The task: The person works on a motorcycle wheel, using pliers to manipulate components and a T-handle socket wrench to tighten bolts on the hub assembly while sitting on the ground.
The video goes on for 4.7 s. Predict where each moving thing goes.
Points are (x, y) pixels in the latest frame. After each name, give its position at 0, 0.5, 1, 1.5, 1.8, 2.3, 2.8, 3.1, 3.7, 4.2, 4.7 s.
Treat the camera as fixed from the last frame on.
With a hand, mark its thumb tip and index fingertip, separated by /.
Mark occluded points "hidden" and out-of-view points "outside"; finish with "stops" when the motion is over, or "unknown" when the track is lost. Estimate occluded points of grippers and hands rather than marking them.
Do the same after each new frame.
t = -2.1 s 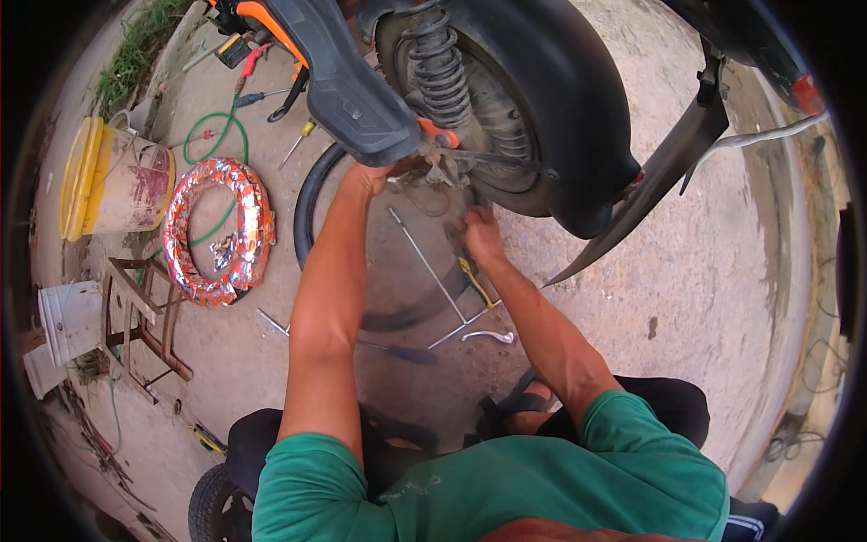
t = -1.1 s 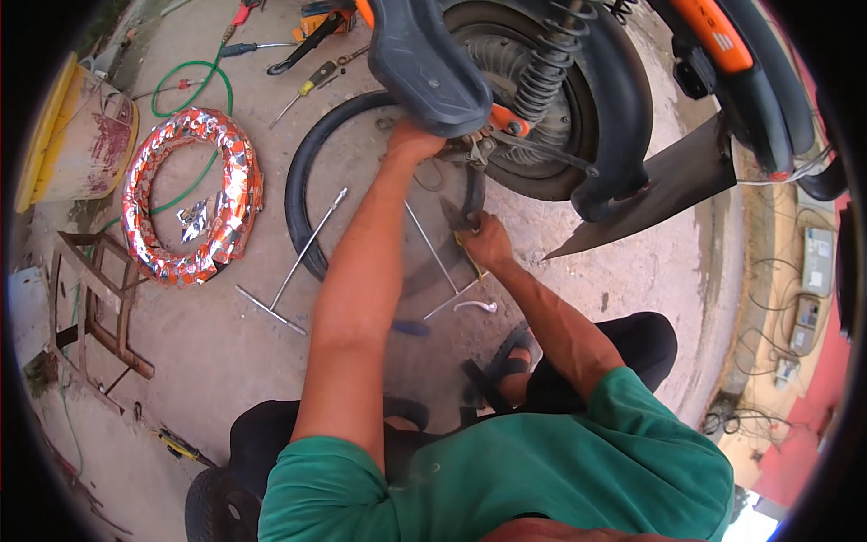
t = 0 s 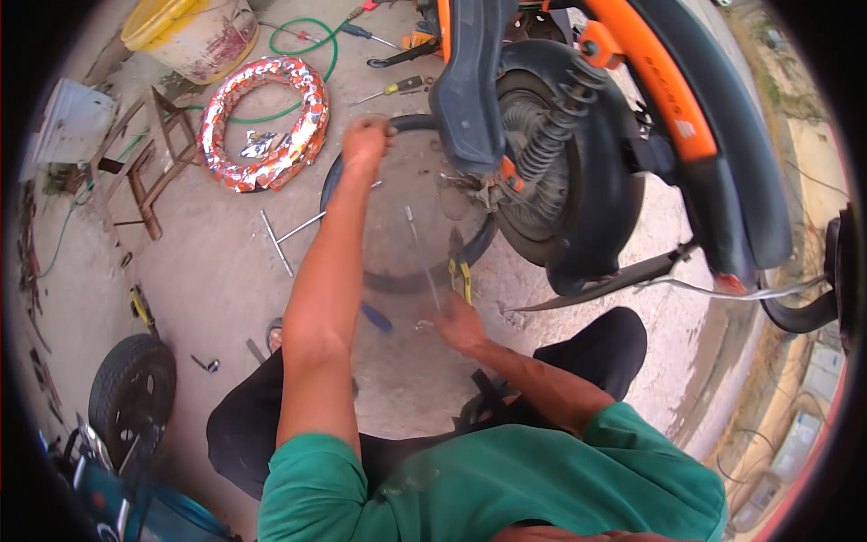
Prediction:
steel T-handle socket wrench: (427, 271) (532, 332) (658, 278) (655, 238) (643, 221) (665, 202) (639, 158) (624, 155) (598, 150) (590, 149) (606, 146)
left hand: (383, 121)/(388, 122) outside (725, 56)/(704, 38) (738, 61)/(717, 40) (761, 97)/(752, 82) (753, 92)/(740, 79) (745, 57)/(714, 14) (749, 88)/(710, 35) (745, 83)/(707, 31) (744, 78)/(710, 33) (743, 72)/(714, 37)
right hand: (439, 315)/(448, 310) (536, 334)/(525, 334) (657, 288)/(655, 288) (658, 240)/(655, 241) (647, 228)/(642, 228) (679, 201)/(673, 202) (668, 146)/(659, 155) (645, 143)/(639, 151) (622, 138)/(621, 148) (617, 143)/(615, 148) (634, 134)/(628, 136)

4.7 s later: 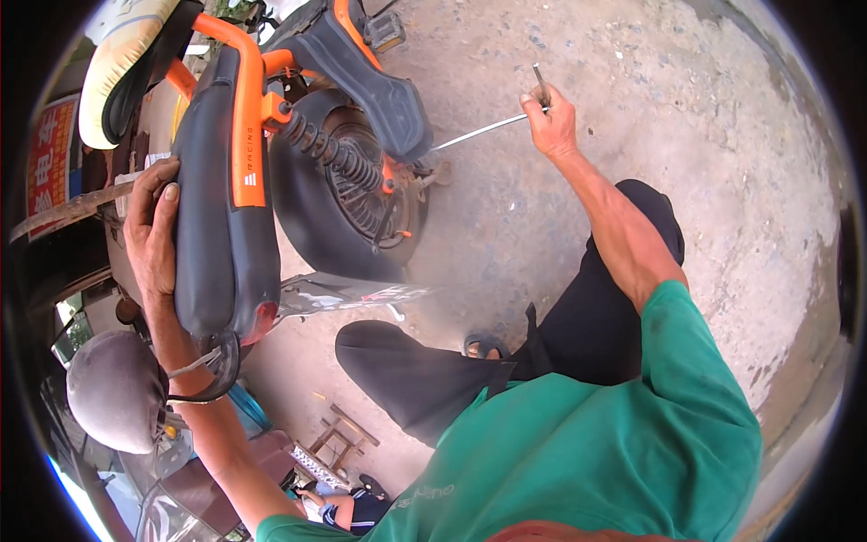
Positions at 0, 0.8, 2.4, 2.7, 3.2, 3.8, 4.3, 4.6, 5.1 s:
steel T-handle socket wrench: (490, 127) (499, 131) (495, 145) (489, 146) (489, 141) (487, 145) (496, 149) (496, 143) (496, 140)
right hand: (524, 99)/(532, 101) (565, 131)/(542, 115) (544, 117)/(537, 119) (541, 119)/(533, 120) (530, 117)/(533, 124) (532, 118)/(535, 131) (552, 139)/(546, 124) (564, 136)/(547, 123) (559, 132)/(551, 115)

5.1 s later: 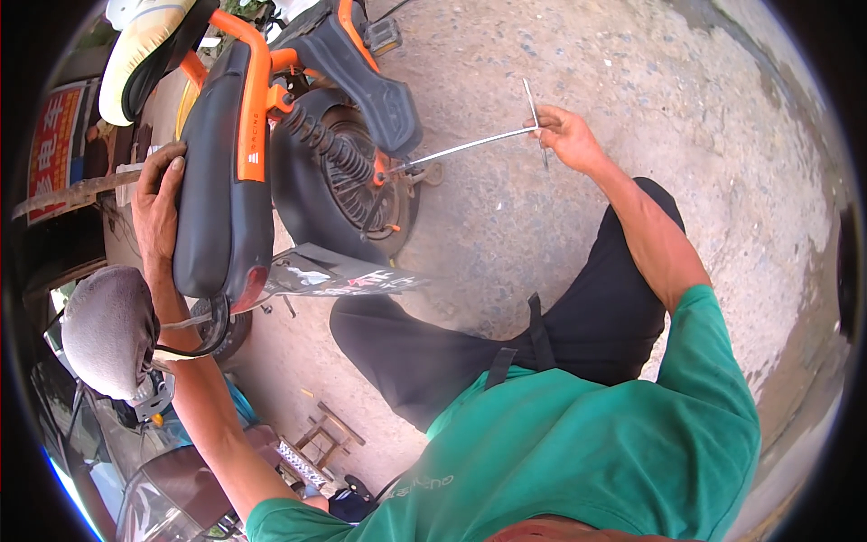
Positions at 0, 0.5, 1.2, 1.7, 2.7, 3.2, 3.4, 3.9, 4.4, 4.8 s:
steel T-handle socket wrench: (482, 141) (475, 143) (482, 146) (481, 144) (478, 149) (479, 140) (485, 149) (535, 158) stops
left hand: (178, 161)/(181, 148) (178, 158)/(183, 145) (198, 162)/(199, 150) (195, 154)/(195, 144) (187, 158)/(191, 146) (172, 164)/(179, 153) (177, 161)/(183, 149) (180, 159)/(187, 148) (172, 164)/(177, 153) (168, 172)/(175, 160)
right hand: (543, 134)/(535, 117) (541, 154)/(536, 131) (546, 139)/(536, 129) (540, 137)/(535, 124) (544, 136)/(538, 128) (541, 136)/(535, 120) (542, 148)/(531, 135) (565, 141)/(567, 147) (394, 170)/(404, 176) (386, 170)/(396, 173)

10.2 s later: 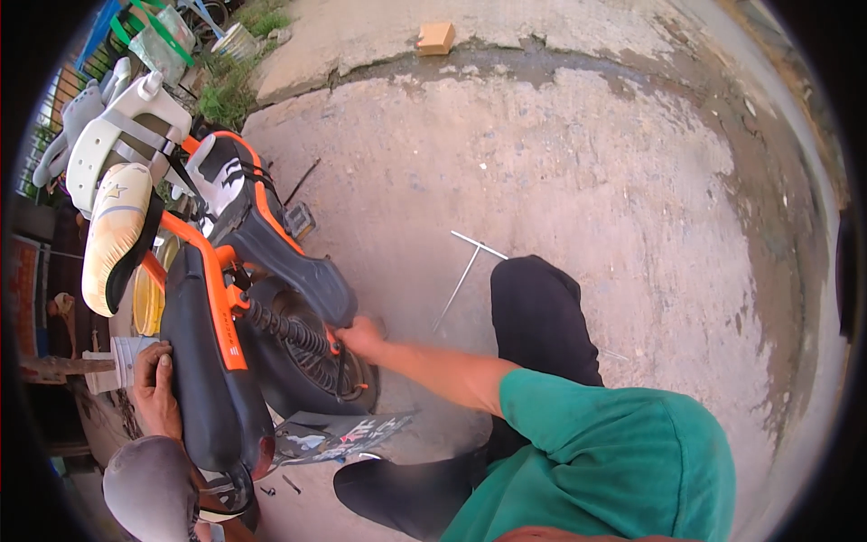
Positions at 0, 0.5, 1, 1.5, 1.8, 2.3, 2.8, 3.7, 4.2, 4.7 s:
right hand: (332, 325)/(341, 328) (337, 318)/(341, 321) (330, 325)/(340, 325) (332, 327)/(345, 326) (333, 326)/(346, 324) (327, 330)/(344, 328) (332, 327)/(347, 324) (331, 326)/(340, 324) (360, 321)/(365, 324) (449, 80)/(456, 79)

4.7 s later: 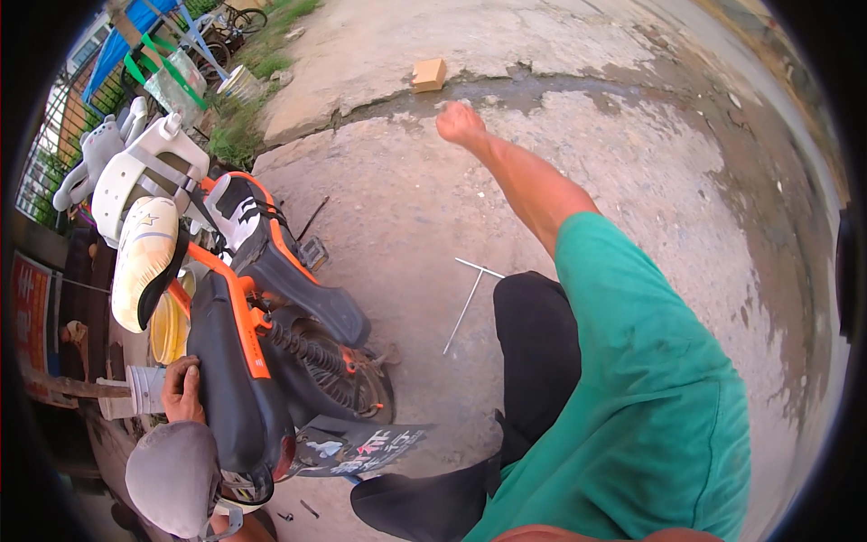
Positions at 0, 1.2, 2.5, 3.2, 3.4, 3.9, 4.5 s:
left hand: (191, 371)/(193, 366) (181, 385)/(182, 378) (184, 375)/(189, 369) (183, 369)/(187, 360) (179, 374)/(183, 364) (173, 373)/(179, 363) (171, 401)/(162, 378)
right hand: (441, 117)/(448, 115) (438, 394)/(441, 391) (361, 358)/(363, 355) (359, 359)/(367, 367) (360, 368)/(358, 375) (355, 379)/(357, 386) (395, 359)/(394, 363)

